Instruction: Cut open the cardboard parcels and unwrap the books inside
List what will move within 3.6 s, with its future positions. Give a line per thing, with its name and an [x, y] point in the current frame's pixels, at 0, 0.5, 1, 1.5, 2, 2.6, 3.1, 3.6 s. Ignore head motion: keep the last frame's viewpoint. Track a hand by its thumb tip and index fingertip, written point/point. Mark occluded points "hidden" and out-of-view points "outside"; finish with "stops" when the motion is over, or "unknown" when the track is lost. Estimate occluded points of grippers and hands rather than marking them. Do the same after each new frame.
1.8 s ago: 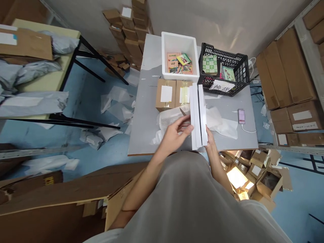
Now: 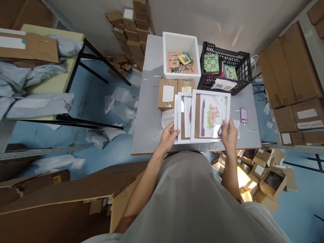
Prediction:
white picture frame with castle illustration: [211, 116] [243, 119] [241, 121] [242, 119] [226, 113] [216, 130] [214, 135] [214, 135]
white picture frame with fox illustration: [187, 117] [183, 115] [180, 115] [180, 115] [182, 118] [182, 118] [191, 121] hidden
white picture frame with horse illustration: [176, 119] [163, 112] [161, 111] [161, 111] [164, 114] [163, 116] [173, 121] [180, 120]
left hand: [182, 131]/[182, 125] [171, 128]/[170, 123] [169, 126]/[168, 122] [171, 126]/[168, 122] [173, 128]/[171, 123] [172, 128]/[170, 124] [181, 130]/[178, 126] [175, 128]/[171, 123]
right hand: [224, 120]/[221, 120] [221, 126]/[217, 120] [220, 125]/[214, 120] [222, 124]/[214, 121] [225, 121]/[223, 118] [220, 132]/[222, 133] [211, 124]/[210, 123] unknown

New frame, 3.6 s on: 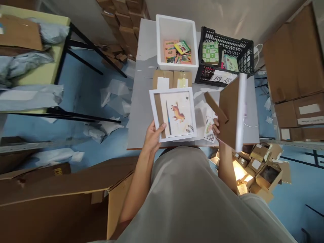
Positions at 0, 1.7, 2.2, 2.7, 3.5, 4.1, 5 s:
white picture frame with castle illustration: [210, 130] hidden hidden hidden hidden [222, 109] [225, 58]
white picture frame with fox illustration: hidden [213, 128] [213, 127] [214, 125] [214, 125] [215, 117] [229, 60]
white picture frame with horse illustration: [173, 114] [178, 115] [210, 122] [230, 147] [211, 130] [220, 126] [235, 62]
left hand: [167, 123]/[164, 118] [174, 122]/[169, 117] [216, 150]/[215, 131] [216, 171]/[225, 149] [206, 135]/[205, 126] [218, 123]/[213, 121] [220, 56]/[216, 53]

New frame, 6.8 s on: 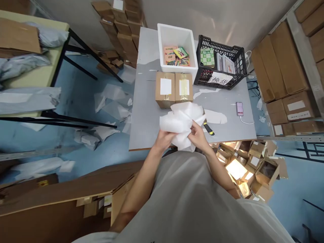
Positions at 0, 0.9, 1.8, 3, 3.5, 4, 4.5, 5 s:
white foam wrapping sheet: [182, 123] [219, 105] [178, 123] [194, 124] [252, 146] [299, 155] [290, 172] hidden
opened cardboard box: [187, 107] [185, 117] [184, 119] [191, 129] [244, 146] [283, 156] [269, 171] [269, 171]
left hand: [182, 128]/[179, 122] [176, 126]/[179, 124] [183, 129]/[170, 109] [170, 130]/[173, 128] [241, 142]/[239, 136] [299, 150]/[294, 145] [237, 150]/[230, 151] [188, 135]/[184, 134]
right hand: [182, 131]/[180, 120] [216, 111]/[222, 101] [173, 118]/[175, 116] [219, 129]/[210, 129] [271, 161]/[266, 155] [301, 179]/[289, 171] [251, 146]/[247, 145] [219, 126]/[215, 127]

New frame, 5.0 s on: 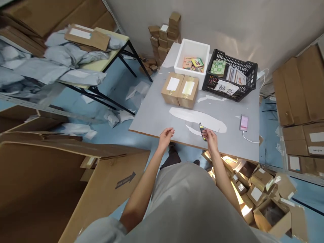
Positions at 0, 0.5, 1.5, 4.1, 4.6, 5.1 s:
cardboard parcel with yellow tape over its label: [188, 90] [188, 90] [188, 90] [194, 93] [177, 118] [177, 120]
cardboard parcel with white label: [173, 86] [173, 86] [158, 111] [170, 85] stops
left hand: [175, 129]/[174, 129] [160, 99]/[159, 96] unknown
right hand: [207, 129]/[205, 130] [175, 105]/[176, 105] [168, 113]/[170, 109] unknown

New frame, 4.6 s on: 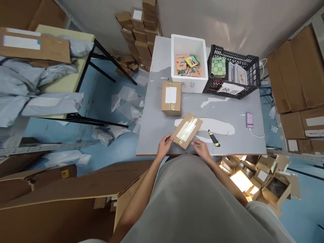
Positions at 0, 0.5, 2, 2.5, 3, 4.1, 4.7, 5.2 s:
cardboard parcel with yellow tape over its label: [187, 131] [186, 133] [183, 133] [185, 135] [185, 138] [184, 138] [184, 137] [184, 142]
left hand: [173, 137]/[173, 134] [183, 151]/[181, 145] unknown

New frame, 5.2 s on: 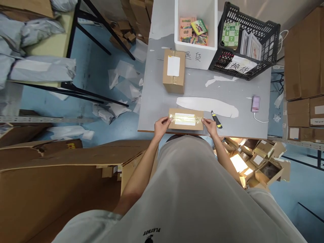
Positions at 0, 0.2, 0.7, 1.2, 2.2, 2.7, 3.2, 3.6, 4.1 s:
cardboard parcel with yellow tape over its label: [186, 119] [186, 117] [187, 115] [186, 118] [195, 111] [208, 113] [192, 110] [193, 109] [182, 114]
left hand: [171, 117]/[170, 116] [168, 121]/[168, 118] [172, 122]/[172, 117] [173, 121]/[171, 119] [189, 116]/[186, 108] [211, 130]/[215, 120] [180, 113]/[177, 106] [176, 112]/[177, 116] [166, 116]/[167, 119]
right hand: [202, 118]/[201, 120] [203, 123]/[203, 121] [200, 123]/[198, 122] [197, 126]/[197, 123] [213, 114]/[210, 118] unknown

